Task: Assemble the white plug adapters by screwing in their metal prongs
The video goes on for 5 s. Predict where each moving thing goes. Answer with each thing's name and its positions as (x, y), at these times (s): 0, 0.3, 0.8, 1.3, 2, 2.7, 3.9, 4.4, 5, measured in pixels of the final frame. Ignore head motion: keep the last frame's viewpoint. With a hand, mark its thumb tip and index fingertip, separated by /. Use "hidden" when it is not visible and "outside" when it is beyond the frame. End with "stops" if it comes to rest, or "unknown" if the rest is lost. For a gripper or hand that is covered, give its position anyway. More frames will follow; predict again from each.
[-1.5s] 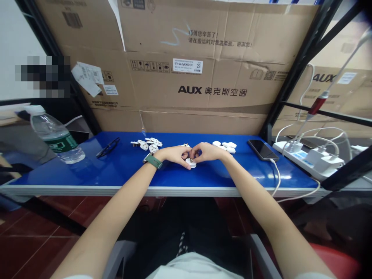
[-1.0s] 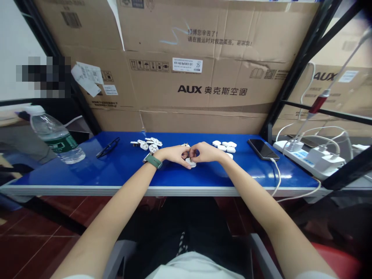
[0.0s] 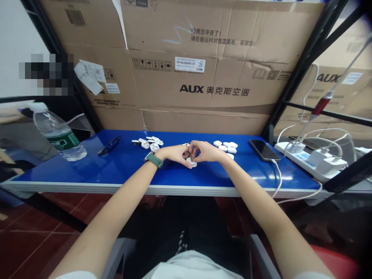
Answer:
small red-handled screwdriver: hidden hidden hidden hidden hidden (214, 156) (197, 151) stops
left hand: (192, 169)/(186, 159) (192, 170)/(186, 159) (192, 169)/(188, 159) (192, 169)/(187, 158) (192, 169)/(187, 158) (192, 169)/(192, 161) stops
right hand: (195, 161)/(191, 153) (195, 160)/(191, 152) (195, 160)/(192, 154) (194, 161)/(192, 154) (194, 160)/(191, 155) (193, 145)/(194, 145) (199, 129)/(203, 140) stops

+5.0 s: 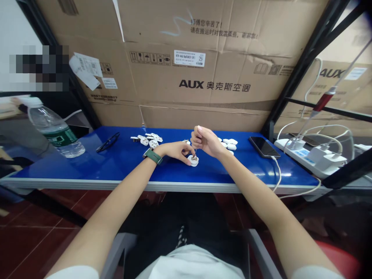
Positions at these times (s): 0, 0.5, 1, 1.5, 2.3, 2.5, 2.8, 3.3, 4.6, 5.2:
right hand: (197, 126)/(201, 138) (197, 127)/(201, 138) (202, 121)/(206, 133) (198, 126)/(202, 137) (198, 125)/(202, 136) (198, 125)/(203, 136) (196, 126)/(201, 137) (196, 126)/(201, 137) (197, 126)/(201, 137) (193, 136)/(187, 134)

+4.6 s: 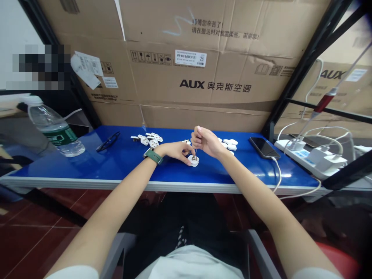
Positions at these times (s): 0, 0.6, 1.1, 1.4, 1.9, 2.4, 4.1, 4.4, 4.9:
white plug adapter with metal prongs: (194, 160) (194, 161) (194, 160) (193, 161) (193, 161) (194, 161) (188, 145) stops
white plug base with metal prongs: hidden hidden hidden hidden hidden hidden (154, 144) (159, 145) (167, 145)
white plastic plug cover: hidden hidden hidden hidden hidden hidden (208, 145) (207, 146) (197, 138)
right hand: (197, 126)/(202, 137) (194, 136)/(188, 134) (191, 138)/(190, 135) (192, 137)/(186, 132) (192, 137)/(187, 131) (191, 138)/(189, 135) (209, 147)/(209, 144) (208, 148)/(208, 142) (199, 138)/(199, 137)

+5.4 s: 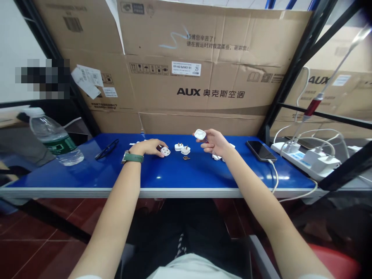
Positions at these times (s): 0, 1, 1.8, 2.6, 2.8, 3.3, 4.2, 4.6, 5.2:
white plug base with metal prongs: (165, 152) (182, 152) (183, 147) (183, 143) (183, 143) (184, 141) (184, 160) (182, 165) (184, 166)
white plastic plug cover: (200, 135) (185, 147) (185, 143) (185, 141) (184, 141) (185, 139) (184, 163) (182, 169) (185, 169)
left hand: (164, 158)/(168, 149) (184, 158)/(183, 150) (187, 150)/(185, 145) (187, 144)/(187, 143) (187, 143)/(188, 143) (183, 136)/(187, 144) (182, 163)/(182, 163) (180, 166)/(183, 164) (181, 172)/(189, 165)
right hand: (203, 133)/(200, 135) (187, 153)/(185, 144) (187, 149)/(187, 145) (187, 145)/(187, 143) (187, 145)/(186, 143) (189, 145)/(186, 140) (193, 149)/(191, 149) (190, 158)/(189, 159) (193, 152)/(191, 152)

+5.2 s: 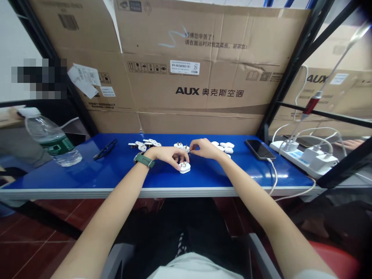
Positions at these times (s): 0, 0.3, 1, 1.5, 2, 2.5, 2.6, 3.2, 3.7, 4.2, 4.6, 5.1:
small red-handled screwdriver: hidden hidden hidden hidden hidden hidden hidden hidden hidden (199, 147) (194, 143) (190, 147)
left hand: (181, 171)/(188, 164) (182, 171)/(187, 162) (185, 169)/(189, 158) (184, 169)/(190, 156) (186, 169)/(188, 158) (186, 169)/(188, 158) (185, 170)/(188, 158) (186, 169)/(187, 158) (186, 169)/(188, 158) (185, 170)/(189, 159) (186, 170)/(192, 162) (186, 169)/(192, 161)
right hand: (193, 151)/(190, 151) (191, 148)/(190, 148) (188, 163)/(186, 162) (187, 163)/(184, 164) (187, 163)/(184, 164) (189, 163)/(186, 163) (189, 163)/(186, 162) (191, 162)/(187, 162) (190, 163)/(186, 163) (192, 138)/(189, 140) (196, 134)/(194, 136) (191, 139)/(190, 141)

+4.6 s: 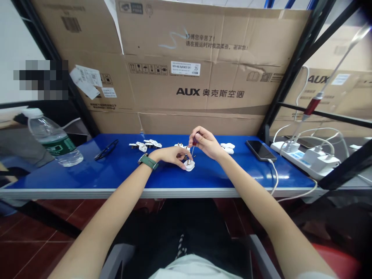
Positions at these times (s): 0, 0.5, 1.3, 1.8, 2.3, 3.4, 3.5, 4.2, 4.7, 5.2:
small red-handled screwdriver: (194, 144) (190, 148) (190, 148) (191, 148) (190, 150) (191, 149) (190, 149) (190, 149) (192, 143) (206, 143)
white plug base with metal prongs: (189, 164) (190, 164) (190, 163) (190, 164) (189, 164) (190, 164) (190, 164) (190, 164) (189, 162) (170, 139)
white plastic plug cover: (189, 167) (190, 167) (190, 167) (190, 167) (190, 167) (190, 167) (190, 167) (190, 167) (189, 166) (170, 142)
left hand: (186, 170)/(192, 162) (186, 170)/(192, 162) (186, 171)/(193, 162) (186, 170)/(193, 161) (187, 170)/(193, 161) (187, 171)/(192, 162) (187, 170)/(192, 162) (186, 170)/(192, 162) (187, 168)/(191, 160) (171, 143)/(167, 139)
right hand: (197, 135)/(194, 137) (191, 140)/(190, 142) (191, 141)/(190, 143) (191, 141)/(190, 144) (188, 144)/(187, 143) (187, 146)/(184, 142) (189, 143)/(183, 140) (189, 144)/(181, 140) (195, 134)/(190, 129) (207, 142)/(205, 142)

